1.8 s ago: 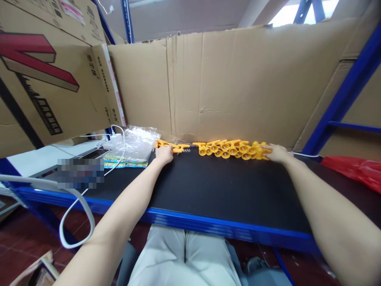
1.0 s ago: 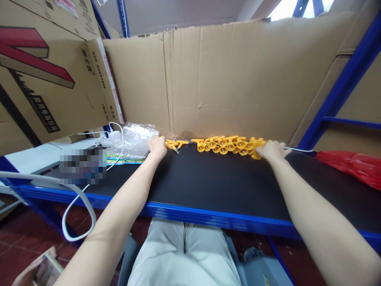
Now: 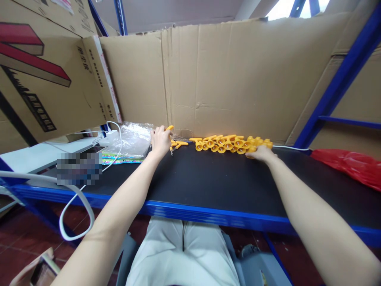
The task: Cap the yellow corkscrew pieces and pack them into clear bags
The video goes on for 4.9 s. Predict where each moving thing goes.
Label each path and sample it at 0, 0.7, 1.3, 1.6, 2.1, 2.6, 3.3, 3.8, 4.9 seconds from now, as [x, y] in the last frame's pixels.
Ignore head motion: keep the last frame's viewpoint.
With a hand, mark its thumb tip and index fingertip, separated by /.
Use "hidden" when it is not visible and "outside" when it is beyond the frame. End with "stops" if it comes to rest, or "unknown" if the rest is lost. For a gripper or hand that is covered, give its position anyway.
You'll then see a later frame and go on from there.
yellow T-handle corkscrew: [170, 133] [183, 142] [187, 144] [190, 147] stops
yellow flared corkscrew cap: [252, 149] [210, 154] [208, 152] stops
left hand: [167, 136]/[173, 136] [182, 145]/[184, 139] [185, 147]/[188, 140] [193, 151]/[194, 144] [190, 154]/[190, 148] stops
right hand: [244, 152]/[253, 152] [210, 159]/[209, 154] [207, 157]/[205, 152] [209, 155]/[206, 149] [209, 155]/[207, 142] [209, 153]/[209, 146] [210, 151]/[209, 146] [210, 150]/[212, 151] [211, 144]/[212, 154]

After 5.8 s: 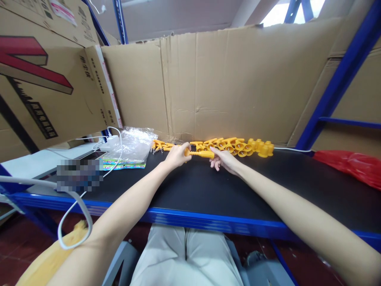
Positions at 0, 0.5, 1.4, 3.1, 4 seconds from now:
yellow T-handle corkscrew: [190, 153] [191, 153] [199, 132] hidden hidden
yellow flared corkscrew cap: [207, 154] [206, 153] [212, 133] hidden hidden
left hand: [189, 156]/[190, 151] [191, 156]/[191, 151] [190, 149]/[186, 132] [169, 157]/[173, 155] [170, 151]/[172, 151]
right hand: [211, 147]/[211, 160] [212, 145]/[210, 160] [209, 133]/[213, 131] [262, 148]/[260, 143] unknown

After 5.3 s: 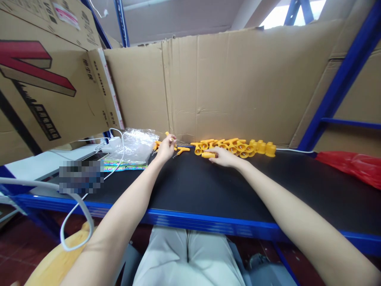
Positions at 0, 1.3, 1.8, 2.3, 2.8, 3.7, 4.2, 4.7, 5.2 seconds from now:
yellow T-handle corkscrew: [170, 139] [181, 155] [185, 158] stops
yellow flared corkscrew cap: [208, 155] [207, 156] [202, 158] stops
left hand: [176, 141]/[177, 140] [178, 160]/[180, 154] [183, 162]/[184, 158] [186, 161]/[185, 158] [188, 163]/[186, 158] [190, 164]/[186, 158] [190, 164]/[186, 159] [190, 161]/[187, 159] [191, 160]/[186, 158]
right hand: [211, 160]/[205, 153] [208, 161]/[208, 155] [204, 162]/[202, 157] [204, 158]/[206, 158] [205, 156]/[205, 159] [206, 153]/[207, 165] [205, 160]/[207, 160] [205, 160]/[205, 157] [205, 156]/[206, 159]

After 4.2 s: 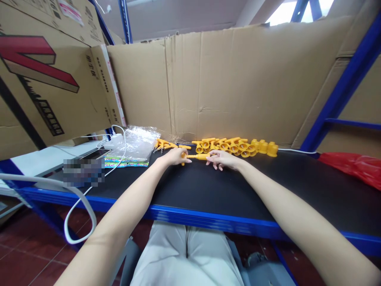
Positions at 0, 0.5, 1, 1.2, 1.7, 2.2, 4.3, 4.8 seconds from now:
yellow T-handle corkscrew: [187, 156] [188, 157] [187, 156] [188, 156] [188, 157] [192, 150] [189, 146] [189, 146]
yellow flared corkscrew cap: [202, 156] [203, 156] [202, 156] [203, 156] [203, 156] [206, 146] [195, 151] [195, 151]
yellow T-handle corkscrew: [185, 147] [185, 147] [185, 147] [185, 147] [185, 147] [185, 147] [181, 149] [181, 155]
yellow flared corkscrew cap: hidden hidden hidden hidden hidden hidden [267, 147] [257, 147]
left hand: [191, 162]/[187, 157] [191, 159]/[188, 157] [192, 158]/[187, 156] [192, 159]/[188, 156] [192, 158]/[188, 156] [191, 148]/[189, 140] [181, 156]/[183, 157] [181, 155]/[185, 155]
right hand: [206, 159]/[208, 158] [206, 158]/[206, 155] [206, 155]/[207, 158] [206, 152]/[208, 159] [206, 151]/[206, 159] [210, 142]/[208, 146] [266, 143]/[264, 136] [257, 148]/[257, 146]

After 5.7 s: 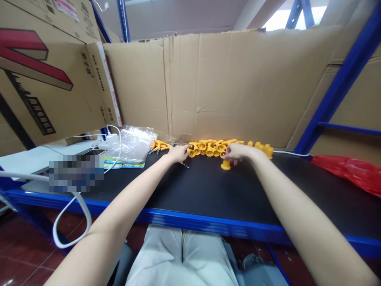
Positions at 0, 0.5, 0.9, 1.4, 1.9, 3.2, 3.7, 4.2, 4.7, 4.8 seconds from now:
yellow T-handle corkscrew: [180, 160] [180, 160] [180, 160] [180, 161] [186, 158] [187, 158] [190, 160] stops
yellow flared corkscrew cap: [226, 161] [218, 159] [216, 157] [205, 163] [203, 159] [202, 158] [206, 160] stops
left hand: [189, 153]/[191, 147] [188, 150]/[190, 149] [174, 155]/[180, 150] [177, 163]/[179, 161] [186, 161]/[186, 157] [185, 161]/[185, 156] [195, 165]/[189, 157] [195, 165]/[188, 157] stops
right hand: [222, 161]/[227, 160] [214, 164]/[220, 163] [214, 162]/[215, 160] [206, 167]/[202, 162] [203, 163]/[200, 157] [204, 153]/[208, 160] [203, 164]/[205, 161] [203, 165]/[202, 161] stops

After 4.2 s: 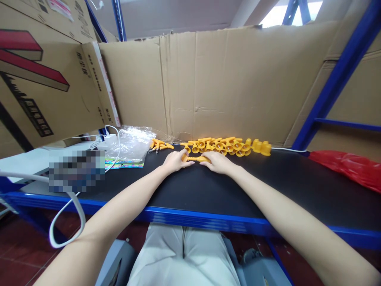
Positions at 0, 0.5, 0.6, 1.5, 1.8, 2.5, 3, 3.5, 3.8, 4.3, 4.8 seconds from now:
yellow T-handle corkscrew: [189, 159] [189, 158] [189, 158] [189, 158] [190, 159] [190, 157] [190, 156] [189, 156] [185, 154] stops
yellow flared corkscrew cap: [204, 159] [205, 158] [205, 158] [205, 158] [206, 159] [205, 158] [205, 156] [205, 157] [199, 153] stops
left hand: [194, 163]/[187, 156] [193, 161]/[187, 155] [193, 161]/[187, 155] [193, 162]/[187, 155] [194, 163]/[189, 155] [193, 162]/[188, 154] [194, 161]/[189, 153] [194, 160]/[189, 152] [189, 159]/[184, 151] [189, 158]/[183, 150] [190, 157]/[184, 147]
right hand: [202, 163]/[201, 159] [200, 162]/[199, 159] [200, 161]/[199, 158] [201, 160]/[204, 162] [201, 159]/[206, 163] [201, 157]/[206, 162] [201, 155]/[203, 159] [201, 152]/[202, 157] [205, 148]/[205, 154] stops

